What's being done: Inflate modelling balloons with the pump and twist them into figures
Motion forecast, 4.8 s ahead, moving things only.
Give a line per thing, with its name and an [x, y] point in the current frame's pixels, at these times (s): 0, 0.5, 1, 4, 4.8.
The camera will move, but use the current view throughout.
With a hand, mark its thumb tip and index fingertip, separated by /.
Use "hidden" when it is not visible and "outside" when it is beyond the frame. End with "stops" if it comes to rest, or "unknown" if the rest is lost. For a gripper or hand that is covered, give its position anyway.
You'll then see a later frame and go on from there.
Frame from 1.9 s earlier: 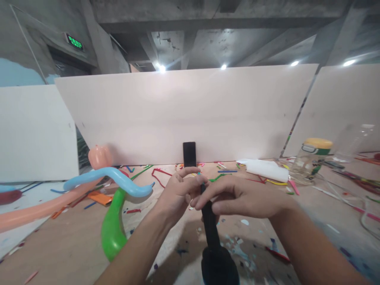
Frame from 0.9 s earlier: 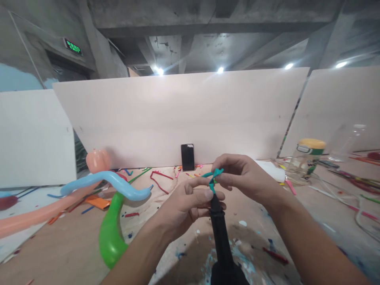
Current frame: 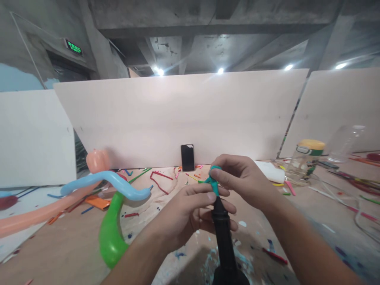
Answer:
teal modelling balloon: [213, 180] [211, 176] [214, 181] [156, 167] [137, 168]
blue and black hand pump: [228, 269] [223, 269] [226, 268] [199, 264] [201, 280]
left hand: [218, 196]/[228, 194] [208, 180]/[239, 205] [210, 188]/[226, 204] [173, 170]/[173, 176] [172, 160]/[177, 164]

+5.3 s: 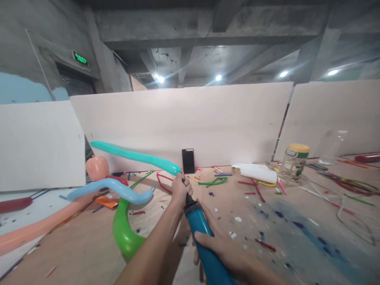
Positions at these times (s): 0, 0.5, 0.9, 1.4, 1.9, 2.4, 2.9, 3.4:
teal modelling balloon: [137, 156] [136, 114] [218, 139] [201, 143] [205, 142] [204, 142] stops
blue and black hand pump: [203, 237] [223, 231] [236, 200] [263, 208] stops
left hand: [181, 172]/[182, 178] [180, 165]/[181, 174] [190, 205]/[189, 220] [185, 198]/[185, 209] stops
right hand: [194, 229]/[201, 203] [222, 241]/[214, 209] [233, 208]/[229, 186] [190, 181]/[188, 184] [191, 185]/[190, 187] stops

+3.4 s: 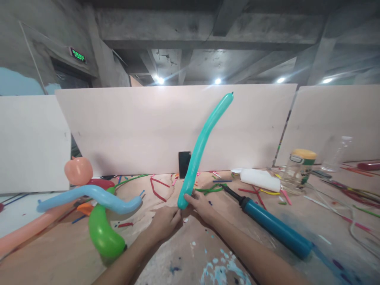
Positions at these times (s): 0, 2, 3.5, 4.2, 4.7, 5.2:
teal modelling balloon: [200, 145] [191, 136] [162, 155] stops
left hand: [179, 211]/[179, 222] [181, 197]/[180, 194] [180, 180]/[177, 185] stops
right hand: [184, 196]/[184, 196] [180, 204]/[180, 209] [173, 219]/[176, 224] stops

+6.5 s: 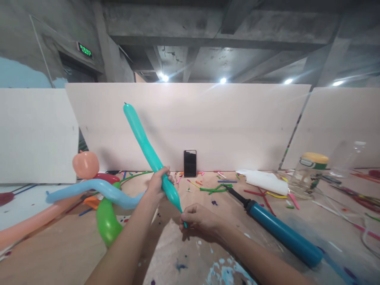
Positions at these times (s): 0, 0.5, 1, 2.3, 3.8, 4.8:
teal modelling balloon: [153, 158] [156, 156] [158, 157] [166, 158] [170, 159] [171, 175]

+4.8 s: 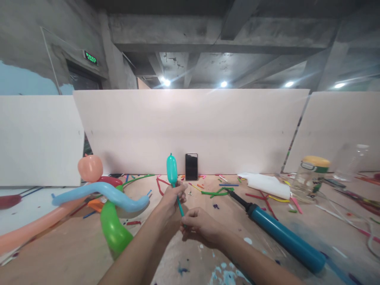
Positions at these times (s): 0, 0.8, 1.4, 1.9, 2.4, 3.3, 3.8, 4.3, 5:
teal modelling balloon: [173, 178] [191, 206] [207, 231] [209, 190] [207, 174] [195, 219] [178, 225] [176, 225] [174, 226]
blue and black hand pump: [278, 231] [278, 231] [278, 231] [278, 231] [278, 231] [278, 231] [295, 238] [282, 229] [290, 231]
left hand: [190, 185]/[181, 187] [202, 200]/[203, 189] [203, 202]/[206, 202] [208, 202]/[208, 212] [159, 175]/[158, 184] [206, 207]/[209, 207] [200, 192]/[204, 198] [201, 193]/[203, 200] [204, 197]/[206, 205]
right hand: [181, 221]/[184, 226] [201, 211]/[203, 215] [207, 203]/[207, 207] [217, 179]/[218, 187] [264, 169]/[271, 176] [209, 200]/[209, 204] [238, 200]/[239, 195] [228, 204]/[234, 211] [225, 209]/[230, 216]

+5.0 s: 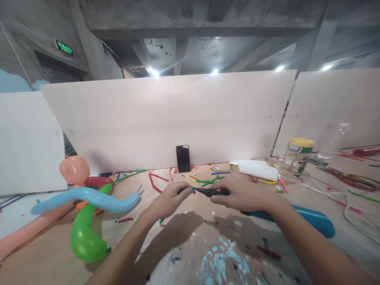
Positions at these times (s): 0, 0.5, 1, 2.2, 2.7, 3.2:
teal modelling balloon: [162, 220] [194, 193] [195, 196] [184, 164] [178, 170] [170, 164]
blue and black hand pump: [273, 213] [271, 214] [271, 214] [212, 239] [199, 237] [189, 229]
left hand: [192, 188]/[195, 196] [194, 193]/[197, 199] [193, 190]/[194, 204] [194, 175]/[198, 168] [179, 166]/[185, 160] [173, 163]/[178, 168]
right hand: [213, 198]/[218, 204] [212, 203]/[218, 207] [213, 205]/[217, 207] [185, 191]/[191, 188] [182, 195]/[182, 200] [181, 193]/[178, 192]

